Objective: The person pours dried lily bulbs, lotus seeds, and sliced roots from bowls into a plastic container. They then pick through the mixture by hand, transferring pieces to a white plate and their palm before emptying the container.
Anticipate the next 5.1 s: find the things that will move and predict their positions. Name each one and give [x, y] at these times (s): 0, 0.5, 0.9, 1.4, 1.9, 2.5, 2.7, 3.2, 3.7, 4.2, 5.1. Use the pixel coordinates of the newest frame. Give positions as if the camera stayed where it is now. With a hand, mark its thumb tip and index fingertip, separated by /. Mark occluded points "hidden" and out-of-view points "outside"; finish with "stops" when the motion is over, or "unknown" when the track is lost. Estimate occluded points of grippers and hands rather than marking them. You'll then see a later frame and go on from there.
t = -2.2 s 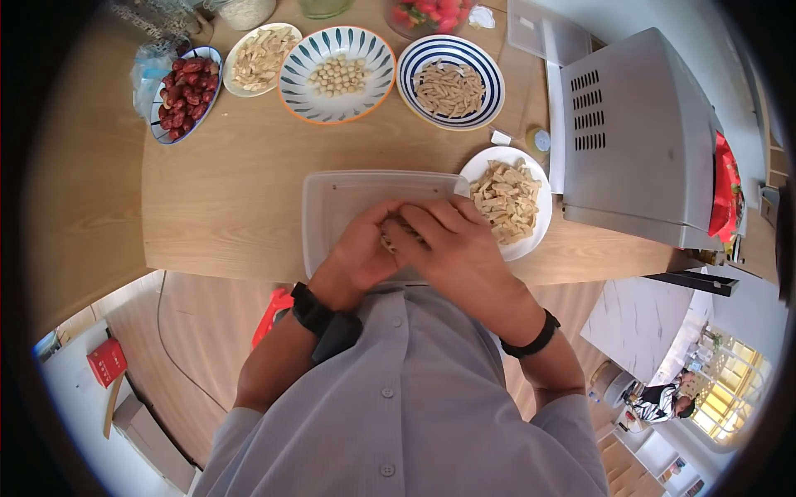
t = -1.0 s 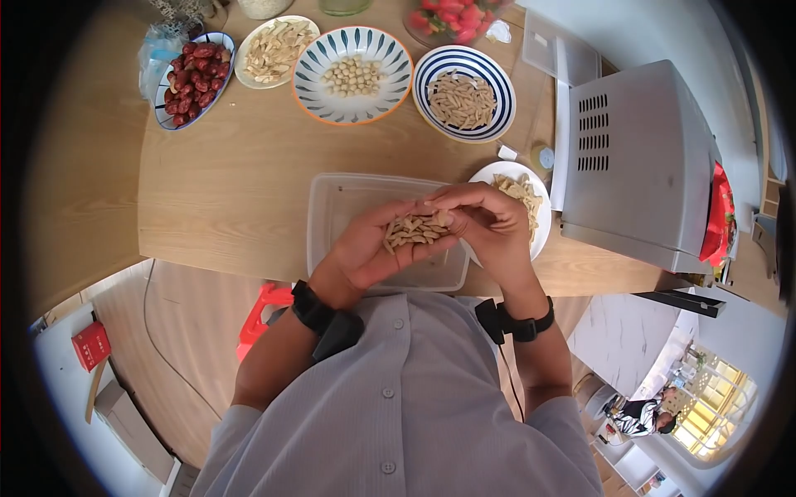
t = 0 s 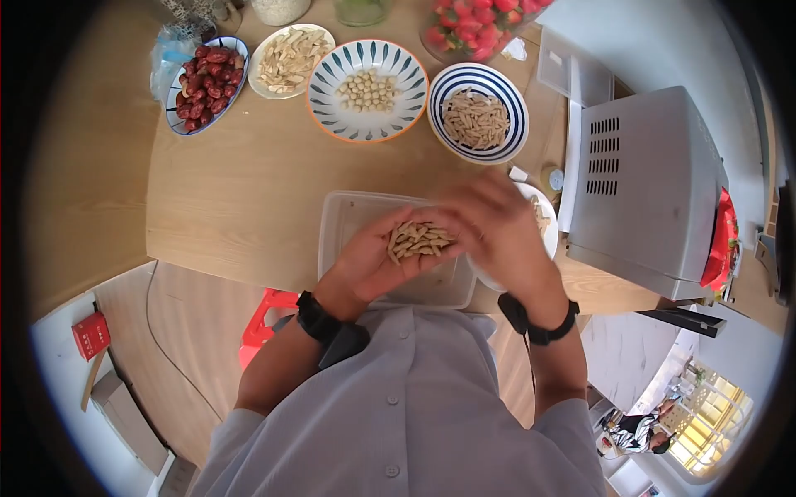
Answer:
handful of dried root pieces: [419, 241] [414, 245] [407, 247] [412, 247] [418, 247] [408, 240] [403, 242] [399, 243] [402, 246] [418, 248] [413, 246]
left hand: [404, 203]/[447, 212] [406, 210]/[440, 216] [406, 215]/[434, 223] [407, 212]/[443, 220] [413, 208]/[461, 217] [398, 207]/[436, 209] [400, 205]/[430, 210] [398, 209]/[425, 214] [401, 211]/[427, 219] [409, 214]/[450, 223] [410, 208]/[458, 215]
right hand: [458, 213]/[448, 193] [443, 260]/[433, 227] [441, 266]/[431, 249] [444, 246]/[442, 233] [488, 174]/[488, 164] [449, 232]/[440, 211] [427, 257]/[416, 235] [427, 261]/[415, 245] [430, 253]/[424, 243] [456, 229]/[456, 215] [487, 121]/[482, 108]

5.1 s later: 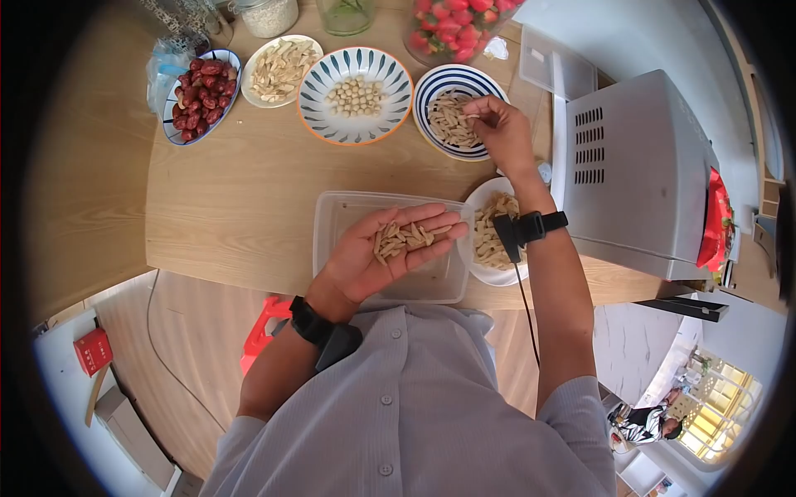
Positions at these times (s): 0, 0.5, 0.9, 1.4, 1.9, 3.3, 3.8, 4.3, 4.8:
handful of dried root pieces: [403, 240] [404, 235] [407, 244] [401, 244] [397, 239] [386, 242] [390, 242] [396, 243] [401, 242]
left hand: [398, 203]/[446, 208] [393, 197]/[442, 200] [396, 208]/[443, 213] [397, 207]/[444, 211] [388, 205]/[413, 212] [379, 204]/[430, 203] [388, 204]/[436, 206] [391, 204]/[440, 208] [391, 202]/[444, 203]
right hand: [472, 118]/[466, 107] [469, 191]/[462, 174] [459, 247]/[449, 233] [472, 199]/[467, 190] [424, 247]/[415, 220] [413, 245]/[414, 238] [425, 254]/[423, 244] [437, 230]/[440, 222] [457, 138]/[460, 124]

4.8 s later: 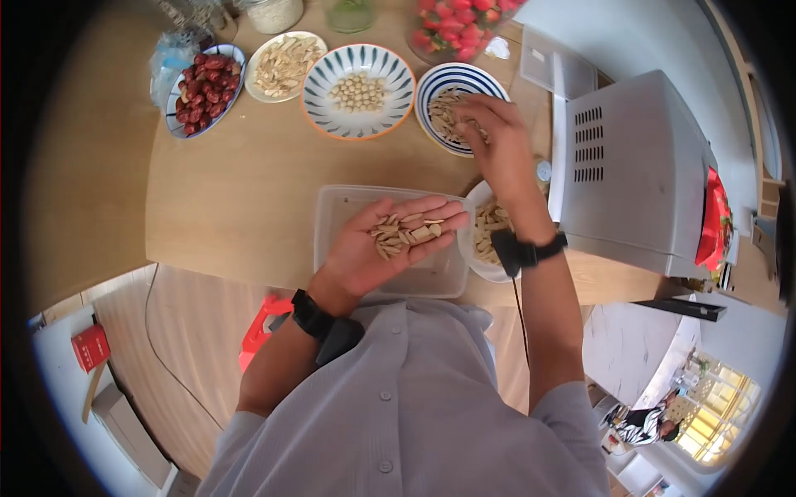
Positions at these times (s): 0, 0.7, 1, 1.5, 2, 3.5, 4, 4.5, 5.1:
handful of dried root pieces: [403, 235] [387, 231] [380, 234] [380, 235] [401, 232] [383, 234] [382, 232] [388, 231] [400, 231]
left hand: [393, 194]/[446, 197] [383, 200]/[410, 202] [382, 200]/[408, 201] [383, 200]/[404, 204] [391, 197]/[437, 198] [389, 202]/[412, 204] [384, 201]/[409, 203] [387, 199]/[415, 205] [394, 194]/[447, 199]
right hand: [459, 133]/[462, 120] [412, 249]/[401, 228] [405, 254]/[393, 239] [408, 258]/[395, 246] [439, 190]/[440, 178] [418, 255]/[410, 240] [413, 251]/[406, 234] [419, 228]/[416, 219] [467, 152]/[460, 151]

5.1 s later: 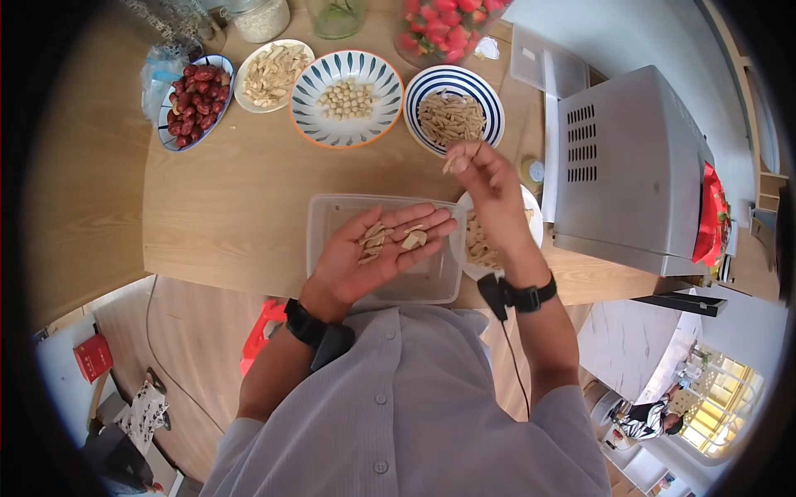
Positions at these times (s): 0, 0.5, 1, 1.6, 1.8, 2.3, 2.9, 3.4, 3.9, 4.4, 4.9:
handful of dried root pieces: [389, 240] [387, 234] [377, 241] [375, 248] [373, 253] [377, 251] [391, 242] [369, 251] [394, 244] stops
left hand: [382, 203]/[436, 206] [380, 201]/[429, 198] [372, 201]/[407, 206] [364, 198]/[408, 210] [364, 200]/[409, 208] [363, 197]/[411, 213] [355, 186]/[435, 201] [353, 192]/[407, 202] [356, 189]/[434, 204] [358, 193]/[432, 206] [363, 196]/[430, 215]
right hand: [455, 158]/[448, 157] [459, 130]/[452, 116] [402, 241]/[390, 221] [399, 249]/[387, 233] [390, 254]/[382, 242] [396, 255]/[381, 236] [465, 114]/[459, 101] [385, 253]/[379, 244] [472, 227]/[472, 218] [442, 244]/[431, 228] [434, 254]/[423, 240]

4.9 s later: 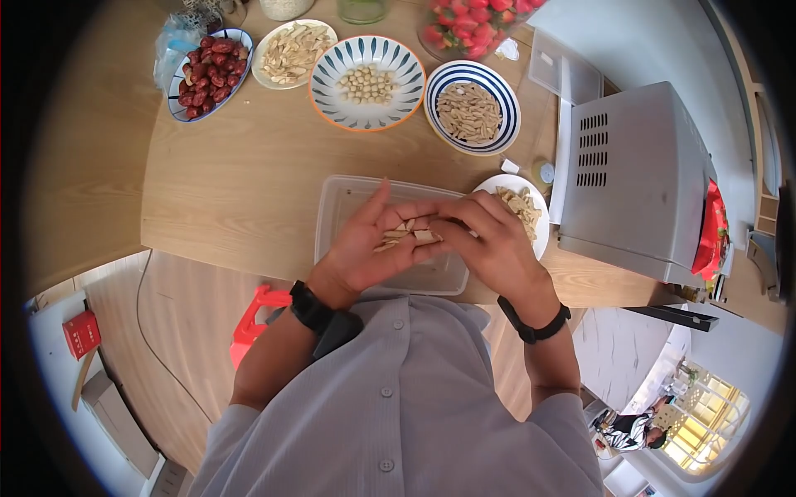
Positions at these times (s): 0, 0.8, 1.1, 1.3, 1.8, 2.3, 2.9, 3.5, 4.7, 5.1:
handful of dried root pieces: [407, 235] [388, 239] [383, 241] [408, 229] [386, 241] [385, 243] [395, 235] [404, 227] [449, 244] [517, 228]
left hand: [381, 179]/[448, 204] [366, 175]/[434, 201] [363, 175]/[431, 202] [364, 171]/[445, 194] [365, 177]/[428, 194] [363, 175]/[436, 197] [362, 170]/[449, 192] [366, 174]/[443, 197] [450, 211]/[478, 220] [535, 202]/[538, 213]
right hand: [450, 243]/[441, 228] [420, 250]/[399, 226] [412, 244]/[399, 229] [444, 197]/[441, 186] [412, 243]/[398, 227] [408, 247]/[394, 228] [399, 256]/[385, 239] [427, 213]/[429, 204] [519, 212]/[520, 206] [572, 246]/[575, 242]

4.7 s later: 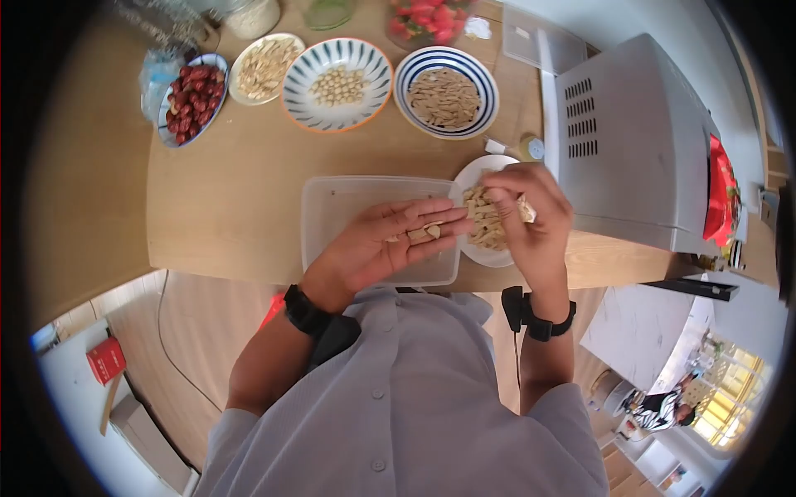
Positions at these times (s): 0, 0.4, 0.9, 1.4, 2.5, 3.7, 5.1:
clear plastic container: [381, 231] [381, 231] [381, 231] [381, 231] [380, 229] [332, 197] [326, 189]
handful of dried root pieces: [423, 232] [501, 208] [507, 200] hidden hidden hidden hidden
left hand: [417, 198]/[454, 204] [514, 178]/[524, 190] [521, 148]/[532, 187] [507, 142]/[525, 184] [255, 232]/[257, 209] [260, 212]/[261, 186] [255, 214]/[259, 188]
right hand: [492, 190]/[491, 184] [564, 222]/[567, 217] [545, 229]/[549, 221] [549, 221]/[551, 210] [456, 267]/[458, 244] [395, 258]/[404, 216] [519, 225]/[523, 222]

